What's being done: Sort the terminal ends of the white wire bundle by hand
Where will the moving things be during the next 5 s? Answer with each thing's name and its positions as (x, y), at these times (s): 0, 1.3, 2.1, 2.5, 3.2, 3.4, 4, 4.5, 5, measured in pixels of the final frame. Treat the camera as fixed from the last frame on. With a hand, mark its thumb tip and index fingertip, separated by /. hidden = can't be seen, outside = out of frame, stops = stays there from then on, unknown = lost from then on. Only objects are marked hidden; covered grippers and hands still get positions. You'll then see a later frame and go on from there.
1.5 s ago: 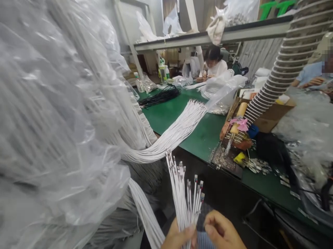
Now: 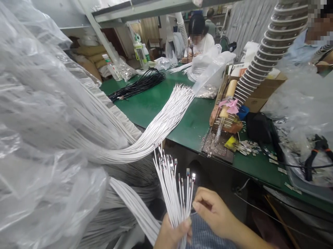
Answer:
white wire bundle with metal terminals: (175, 197) (178, 200) (179, 200) (176, 198) (183, 195) (186, 195) (185, 203) (183, 197) (181, 187)
right hand: (194, 204)/(199, 213) (195, 205)/(197, 208) (198, 203)/(204, 206) (194, 205)/(197, 207) (207, 204)/(211, 214) (212, 203)/(209, 193) (230, 211)/(227, 212) (195, 201)/(197, 204) (190, 187)/(193, 192)

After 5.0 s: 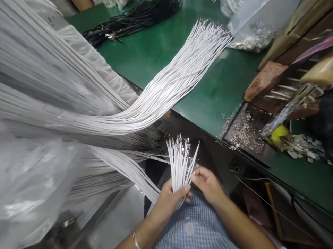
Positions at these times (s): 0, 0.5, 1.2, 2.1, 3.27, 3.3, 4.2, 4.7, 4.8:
white wire bundle with metal terminals: (181, 172) (180, 174) (179, 176) (181, 178) (182, 179) (182, 179) (183, 179) (185, 179) (185, 180)
left hand: (190, 186)/(188, 185) (190, 189)/(188, 182) (190, 191)/(184, 190) (192, 194)/(186, 193) (191, 195)/(187, 195) (190, 195)/(187, 195) (188, 191)/(188, 191) (190, 193)/(189, 189) (190, 195)/(189, 191)
right hand: (192, 176)/(194, 180) (192, 174)/(197, 180) (193, 175)/(200, 181) (202, 172)/(197, 179) (197, 178)/(199, 181) (197, 178)/(199, 181) (201, 176)/(197, 182) (200, 180)/(204, 186) (197, 178)/(200, 184)

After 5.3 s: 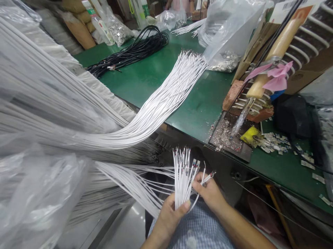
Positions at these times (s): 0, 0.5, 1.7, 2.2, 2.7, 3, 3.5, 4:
left hand: (188, 202)/(187, 201) (190, 200)/(189, 201) (184, 197)/(186, 196) (185, 199)/(185, 200) (186, 202)/(186, 196) (186, 203)/(186, 200) (187, 202)/(186, 200) (190, 206)/(188, 200)
right hand: (193, 182)/(195, 186) (193, 181)/(194, 187) (197, 189)/(193, 195) (194, 182)/(196, 187) (194, 184)/(197, 189) (200, 173)/(198, 181) (202, 171)/(204, 178) (200, 178)/(201, 179)

